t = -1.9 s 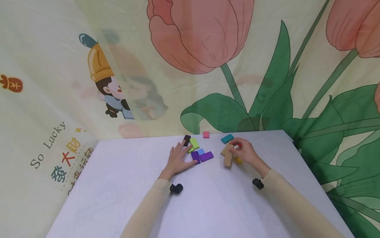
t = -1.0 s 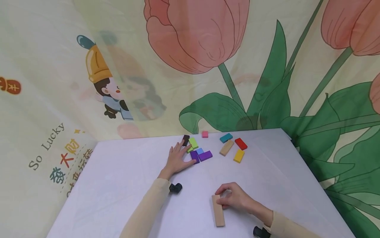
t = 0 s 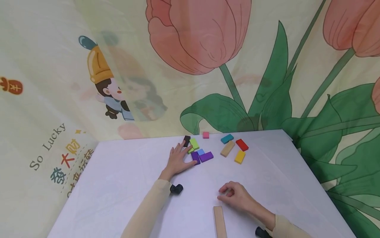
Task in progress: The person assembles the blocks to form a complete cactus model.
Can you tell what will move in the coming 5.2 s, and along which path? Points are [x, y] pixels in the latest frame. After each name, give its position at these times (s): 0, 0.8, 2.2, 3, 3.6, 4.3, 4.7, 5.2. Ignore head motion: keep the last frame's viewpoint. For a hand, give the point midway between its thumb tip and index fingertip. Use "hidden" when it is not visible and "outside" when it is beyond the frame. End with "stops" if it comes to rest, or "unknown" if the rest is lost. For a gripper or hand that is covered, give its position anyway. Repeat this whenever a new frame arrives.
long plain wooden block: [227, 149] [227, 149] [218, 188] [216, 193] stops
right hand: [218, 195] [229, 150] [217, 179] [215, 184] [213, 187] [212, 196] [212, 182] [208, 146]

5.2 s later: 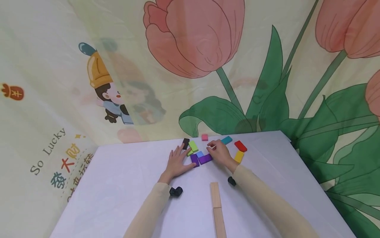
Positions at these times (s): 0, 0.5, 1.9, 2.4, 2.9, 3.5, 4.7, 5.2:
small pink square block: [205, 137] [205, 137] [212, 168] [212, 176] stops
right hand: [207, 148] [207, 136] [211, 167] [212, 174] [213, 176] [212, 178] [204, 157] [207, 160]

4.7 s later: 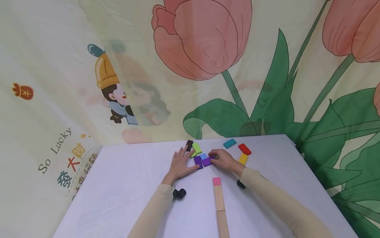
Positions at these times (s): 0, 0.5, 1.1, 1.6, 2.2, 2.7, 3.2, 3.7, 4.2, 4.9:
purple rectangular block: [208, 161] [212, 163] [216, 166] [216, 169] stops
red rectangular block: [245, 149] [245, 149] [245, 149] [245, 149] [245, 149] [245, 149] [244, 148] [240, 144] [215, 155] [215, 157]
right hand: [208, 159] [211, 162] [215, 163] [215, 167] [215, 168] [218, 162] [246, 148] [238, 143] [217, 151] [215, 154]

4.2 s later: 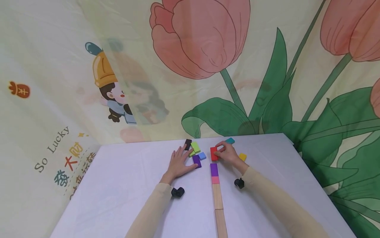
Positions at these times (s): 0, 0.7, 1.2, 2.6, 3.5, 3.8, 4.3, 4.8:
small light blue square block: [202, 156] [202, 156] [202, 156] [202, 156] [212, 148] stops
right hand: [215, 150] [213, 153] [213, 155] [201, 155] [213, 146] stops

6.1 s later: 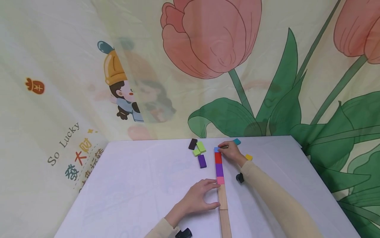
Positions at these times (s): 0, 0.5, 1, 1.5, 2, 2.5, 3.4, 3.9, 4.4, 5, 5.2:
yellow rectangular block: [249, 157] [249, 157] [249, 157] [248, 163] [240, 184] [234, 191] stops
teal rectangular block: [237, 141] [237, 141] [237, 141] [237, 141] [237, 141] [237, 141] [237, 141] [233, 142] [229, 144] [238, 173] [239, 178]
left hand: [220, 196] [223, 205] stops
right hand: [218, 149] [218, 148] [232, 149] [248, 164] [237, 186] [231, 193] [238, 145] [235, 143] [232, 141] [238, 169] [238, 174]

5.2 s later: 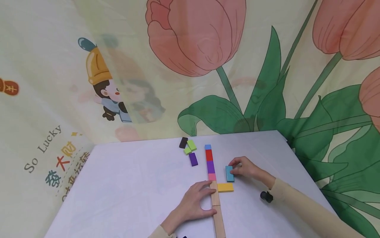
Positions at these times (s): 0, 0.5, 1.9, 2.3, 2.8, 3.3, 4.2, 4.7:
purple rectangular block: [193, 159] [193, 159] [193, 159] [193, 159] [195, 154] [227, 153] [228, 162] [228, 162]
right hand: [229, 170] [229, 172] [197, 155] [193, 158] [196, 149] [227, 148] [227, 157] [227, 158]

